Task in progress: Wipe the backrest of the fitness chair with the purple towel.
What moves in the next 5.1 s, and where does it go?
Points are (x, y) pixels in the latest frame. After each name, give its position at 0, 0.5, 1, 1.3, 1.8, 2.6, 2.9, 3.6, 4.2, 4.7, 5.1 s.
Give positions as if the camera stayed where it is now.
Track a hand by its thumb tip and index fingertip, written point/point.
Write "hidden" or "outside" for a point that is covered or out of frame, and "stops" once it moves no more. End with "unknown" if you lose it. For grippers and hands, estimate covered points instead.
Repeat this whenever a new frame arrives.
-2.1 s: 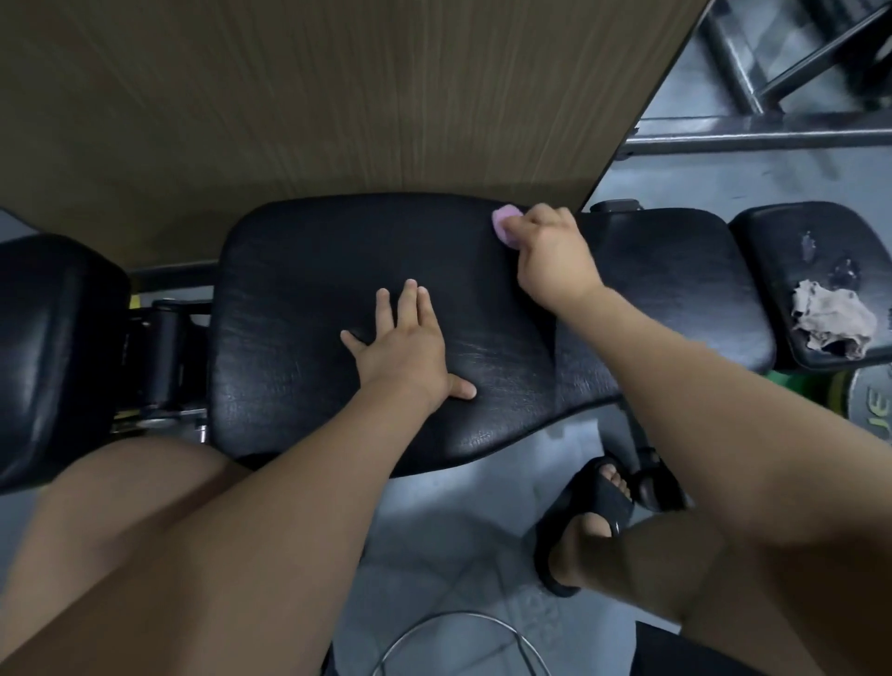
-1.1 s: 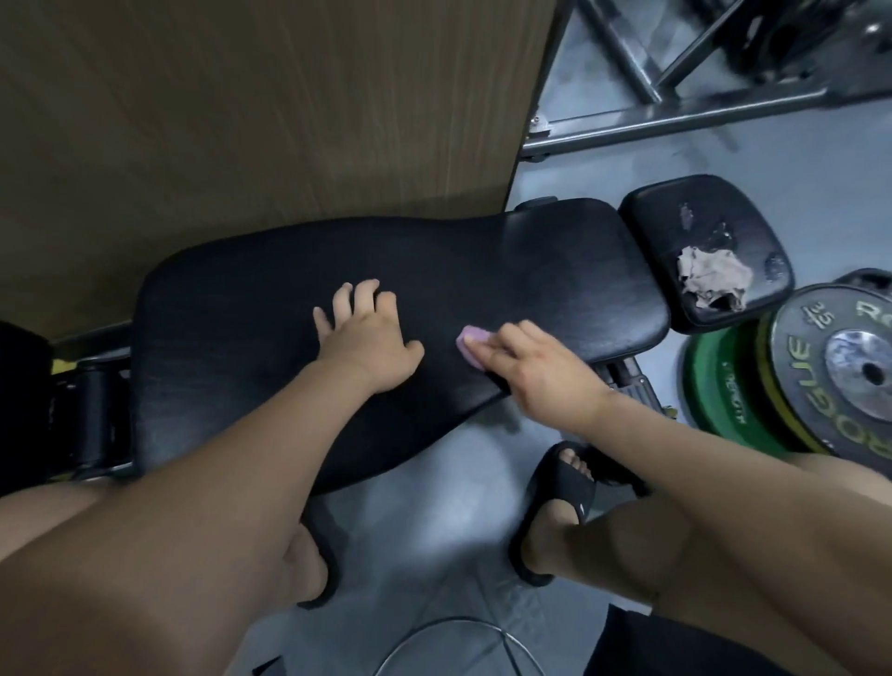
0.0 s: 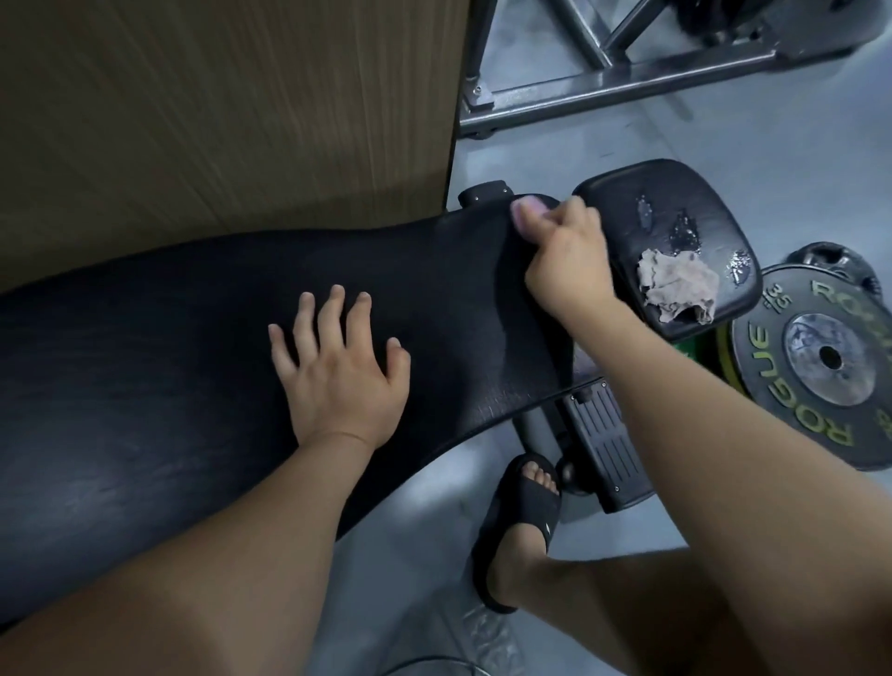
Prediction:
purple towel: (528, 213) (561, 231) (590, 290) (524, 339) (525, 186) (453, 204) (370, 225) (589, 236) (614, 362) (371, 397) (340, 343)
left hand: (389, 341)/(358, 299) (389, 340)/(357, 298) (389, 341)/(357, 298) (388, 342)/(357, 298) (387, 339)/(356, 297) (386, 340)/(356, 298) (384, 341)/(355, 299) (386, 344)/(357, 300) (390, 342)/(360, 300) (246, 491)/(205, 427) (215, 533)/(132, 465)
right hand: (551, 254)/(523, 215) (583, 270)/(550, 226) (605, 335)/(588, 286) (561, 379)/(524, 324) (533, 193)/(523, 189) (463, 203)/(472, 217) (386, 230)/(363, 231) (604, 256)/(592, 226) (607, 393)/(603, 380) (404, 451)/(379, 409) (365, 388)/(340, 352)

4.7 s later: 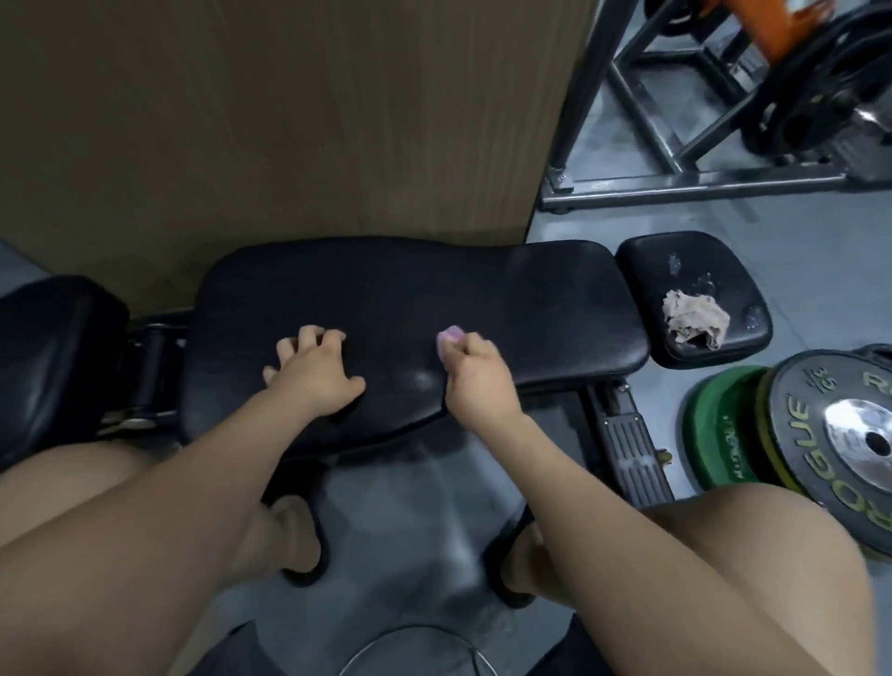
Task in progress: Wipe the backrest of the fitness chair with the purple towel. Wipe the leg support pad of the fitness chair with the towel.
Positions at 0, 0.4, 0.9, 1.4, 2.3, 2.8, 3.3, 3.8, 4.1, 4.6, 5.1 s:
purple towel: (450, 340) (434, 304) (334, 339) (328, 360) (588, 318) (623, 327) (600, 303) (579, 282) stops
ragged off-white towel: (694, 318) (694, 318) (694, 318) (694, 318) (694, 318) (694, 318) (692, 316) (670, 316) (699, 311) (683, 326) (686, 319)
left hand: (363, 375)/(346, 335) (339, 396)/(300, 348) (329, 398)/(297, 349) (317, 408)/(283, 359) (550, 320)/(534, 292) (630, 331)/(622, 316) (615, 311)/(601, 301) (662, 325)/(651, 304) (661, 309)/(649, 288) (650, 321)/(636, 280) (643, 311)/(618, 268)
right hand: (465, 380)/(453, 350) (446, 337)/(435, 311) (362, 358)/(340, 345) (362, 373)/(336, 369) (604, 347)/(579, 329) (700, 339)/(668, 331) (716, 342)/(704, 345) (697, 327)/(707, 316) (750, 306)/(743, 302) (698, 326)/(702, 328) (707, 322)/(712, 303)

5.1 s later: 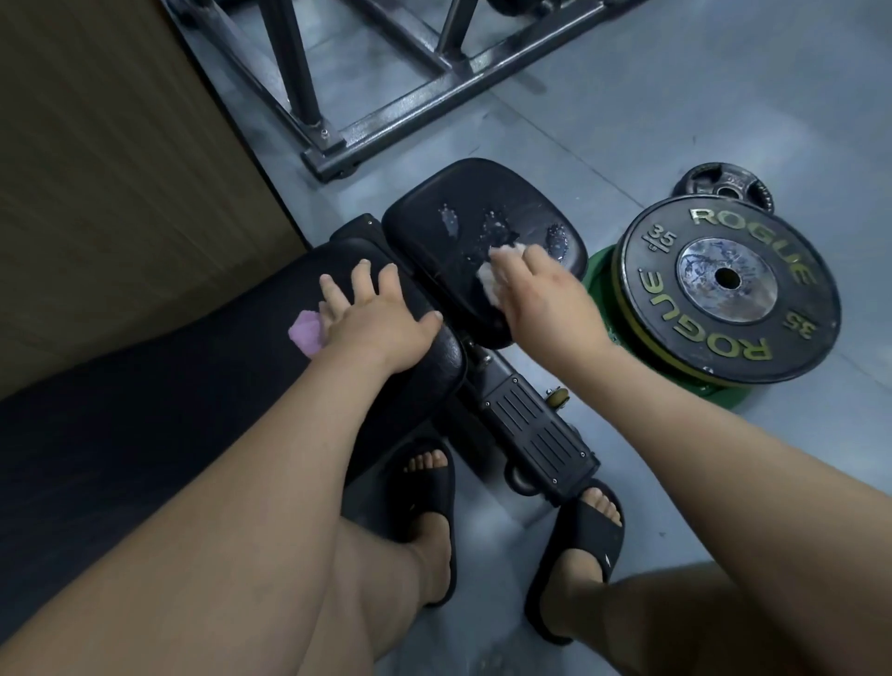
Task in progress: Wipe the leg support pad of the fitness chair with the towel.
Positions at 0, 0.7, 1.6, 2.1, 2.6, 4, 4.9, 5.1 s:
ragged off-white towel: (498, 273) (547, 266) (523, 218) (495, 218) (478, 200) hidden (505, 261) (494, 293)
right hand: (509, 284)/(504, 258) (549, 274)/(555, 259) (526, 209)/(539, 215) (496, 208)/(514, 213) (477, 187)/(493, 194) (470, 148)/(481, 155) (506, 255)/(524, 259) (494, 284)/(508, 292)

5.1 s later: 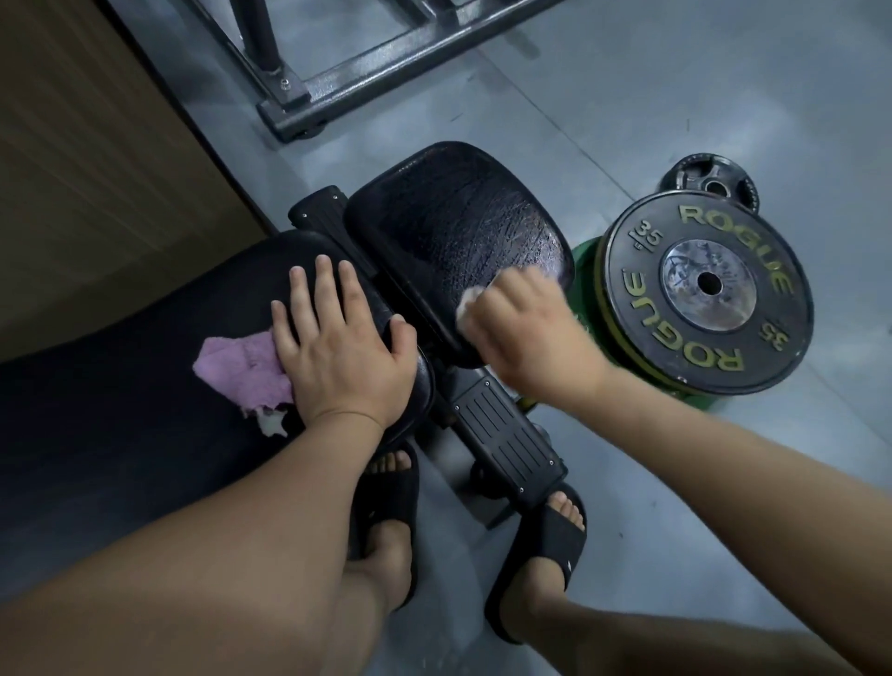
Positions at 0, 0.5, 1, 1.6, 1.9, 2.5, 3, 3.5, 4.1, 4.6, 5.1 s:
ragged off-white towel: (470, 304) (394, 253) (383, 260) (343, 196) (370, 184) (424, 160) (468, 140) (473, 143) (543, 202) (569, 290) (502, 351)
right hand: (470, 305)/(485, 311) (394, 264)/(409, 262) (389, 271)/(386, 260) (331, 200)/(353, 190) (382, 169)/(414, 159) (420, 135)/(433, 142) (464, 134)/(480, 166) (464, 133)/(471, 158) (542, 192)/(563, 234) (574, 294)/(564, 285) (498, 358)/(523, 336)

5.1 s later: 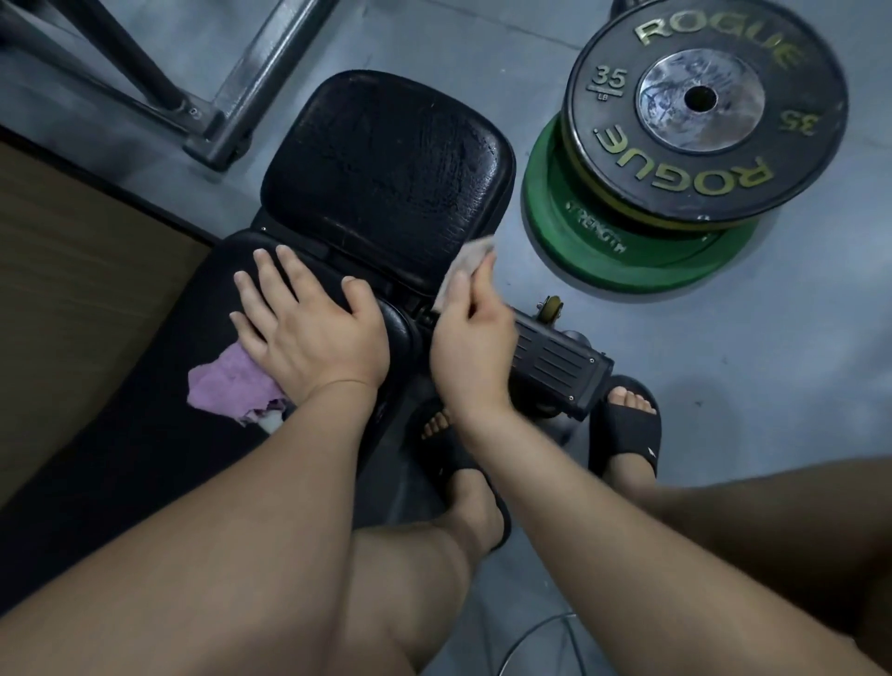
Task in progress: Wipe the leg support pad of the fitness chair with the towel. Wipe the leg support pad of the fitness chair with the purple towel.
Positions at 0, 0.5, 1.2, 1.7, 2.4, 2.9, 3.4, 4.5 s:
purple towel: (234, 386) (234, 386) (234, 386) (234, 386) (234, 386) (234, 386) hidden (336, 284)
ragged off-white towel: (466, 266) (472, 244) (442, 169) (388, 234) (311, 180) (312, 176) (208, 265) (186, 324)
left hand: (344, 281)/(273, 247) (343, 281)/(272, 249) (343, 280)/(271, 248) (342, 281)/(273, 248) (342, 281)/(272, 249) (339, 281)/(267, 253) (270, 384)/(226, 364) (301, 287)/(317, 281)
right hand: (461, 274)/(483, 241) (465, 245)/(489, 218) (444, 212)/(445, 159) (406, 261)/(390, 236) (341, 204)/(312, 184) (320, 187)/(303, 175) (210, 264)/(228, 274) (351, 256)/(363, 265)

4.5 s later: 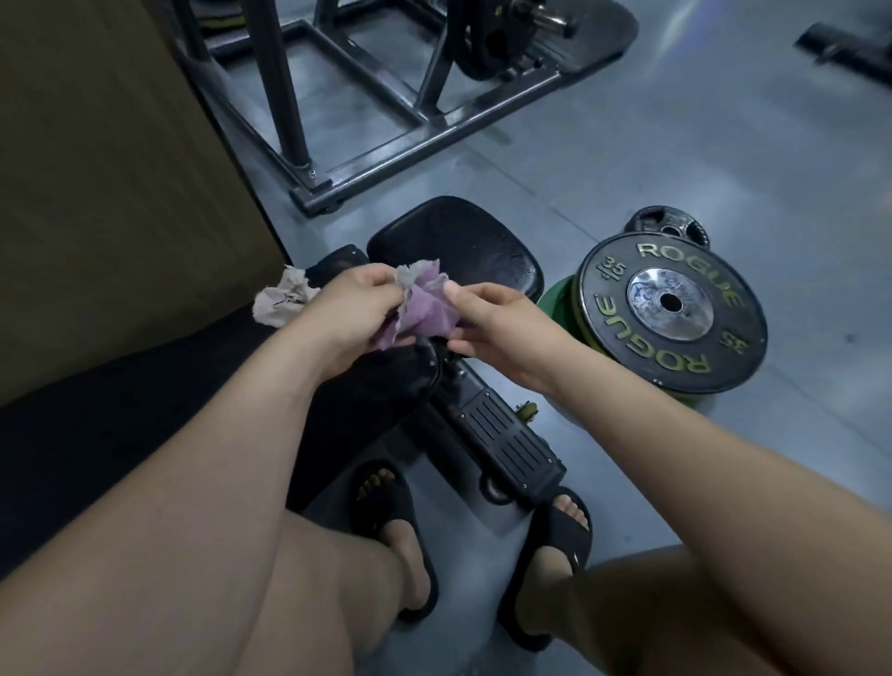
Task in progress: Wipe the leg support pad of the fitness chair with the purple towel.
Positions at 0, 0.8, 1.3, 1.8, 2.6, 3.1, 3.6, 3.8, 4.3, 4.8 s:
purple towel: (420, 307) (454, 287) (476, 294) (489, 298) (489, 302) (471, 282) (444, 264) (447, 321) (436, 304) (460, 325)
left hand: (402, 299)/(419, 297) (433, 254)/(445, 250) (457, 287)/(467, 243) (487, 311)/(487, 280) (421, 289)/(427, 295) (417, 331)/(403, 309) (414, 331)/(410, 310) (416, 332)/(408, 313) (413, 334)/(406, 325) (414, 336)/(406, 323)
right hand: (443, 292)/(443, 302) (477, 299)/(483, 294) (493, 278)/(502, 276) (502, 302)/(493, 284) (482, 313)/(483, 314) (472, 277)/(481, 280) (450, 257)/(449, 259) (456, 313)/(442, 309) (447, 308)/(422, 306) (473, 332)/(438, 329)

